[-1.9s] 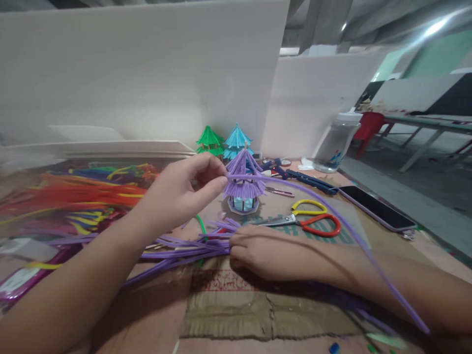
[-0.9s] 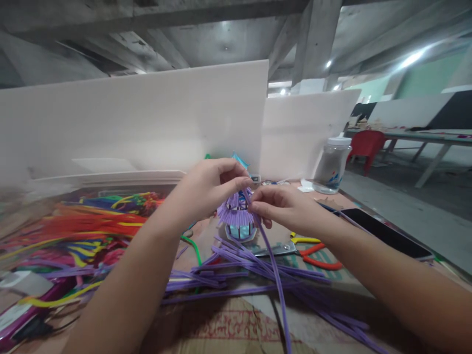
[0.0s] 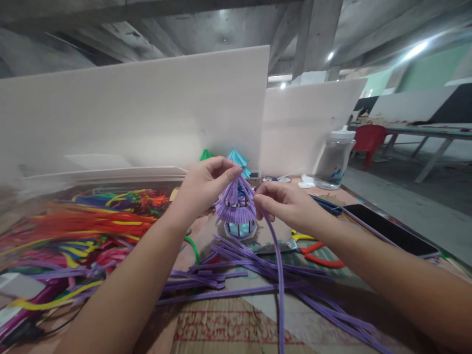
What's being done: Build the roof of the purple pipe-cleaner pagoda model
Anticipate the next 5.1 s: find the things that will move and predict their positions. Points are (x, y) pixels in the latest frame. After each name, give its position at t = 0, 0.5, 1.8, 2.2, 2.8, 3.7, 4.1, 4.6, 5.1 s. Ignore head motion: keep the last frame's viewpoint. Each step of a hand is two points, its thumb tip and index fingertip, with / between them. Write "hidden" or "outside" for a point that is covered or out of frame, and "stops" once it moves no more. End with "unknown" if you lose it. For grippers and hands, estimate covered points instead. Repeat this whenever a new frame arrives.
long purple pipe cleaner: (279, 258) (281, 261) (269, 259) (267, 261) (262, 261) (280, 243) (276, 248) stops
left hand: (244, 168)/(238, 175) (240, 176)/(240, 174) (235, 174)/(236, 178) (238, 176)/(238, 179) (239, 175)/(239, 180) (239, 178)/(237, 179) (239, 179)/(240, 180) (242, 184)/(240, 178) (239, 179)/(242, 181)
right hand: (254, 198)/(260, 210) (258, 205)/(264, 214) (249, 205)/(256, 212) (249, 206)/(256, 213) (245, 209)/(252, 217) (270, 198)/(278, 208) (274, 193)/(284, 200) (281, 208)/(280, 203) (280, 194)/(278, 198)

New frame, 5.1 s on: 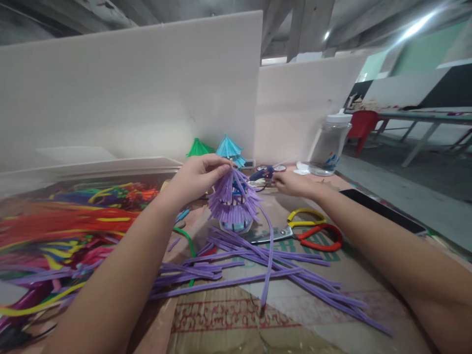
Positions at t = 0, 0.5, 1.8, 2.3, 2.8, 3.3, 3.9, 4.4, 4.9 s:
small dark metal snips: (268, 174) (255, 174) stops
left hand: (232, 168)/(235, 170) (234, 171)/(236, 169) (244, 175)/(249, 173) stops
right hand: (275, 182)/(274, 186) (256, 175)/(257, 173) (264, 175)/(260, 166) (266, 174)/(262, 168) (265, 174)/(261, 168) (263, 176)/(260, 169) (264, 171)/(261, 166) (263, 175)/(263, 169) (263, 176)/(263, 168)

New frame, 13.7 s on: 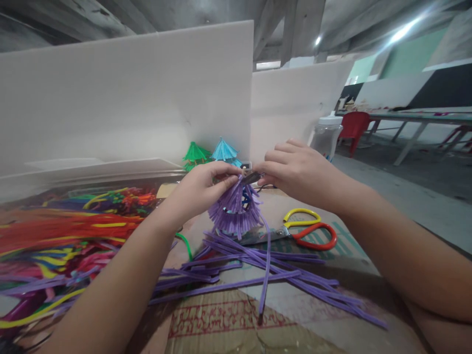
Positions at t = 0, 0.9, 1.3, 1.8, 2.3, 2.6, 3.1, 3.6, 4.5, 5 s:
right hand: (257, 180)/(257, 175) (259, 177)/(261, 176) (258, 180)/(258, 175) (257, 182)/(259, 176) (256, 181)/(259, 175) (257, 182)/(259, 175) (257, 181)/(260, 175) (262, 172)/(261, 166) (257, 176)/(258, 171) (254, 181)/(260, 176)

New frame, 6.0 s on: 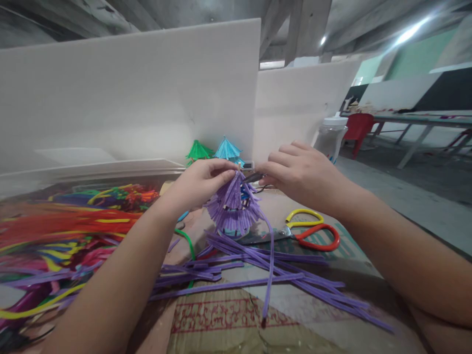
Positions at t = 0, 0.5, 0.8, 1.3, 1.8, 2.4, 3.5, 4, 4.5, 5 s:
purple pipe-cleaner pagoda: (234, 204) (236, 204) (239, 204) (244, 206) stops
left hand: (239, 173)/(242, 173) (241, 182)/(244, 181) (240, 179)/(244, 178) (240, 186)/(239, 181) (239, 190)/(235, 185) stops
right hand: (260, 178)/(264, 175) (261, 174)/(262, 170) (262, 175)/(262, 170) (263, 173)/(262, 170) (259, 181)/(255, 178) (257, 178)/(255, 178) (257, 178)/(254, 179) (256, 184)/(251, 172) (255, 184)/(248, 170) (254, 178)/(252, 176)

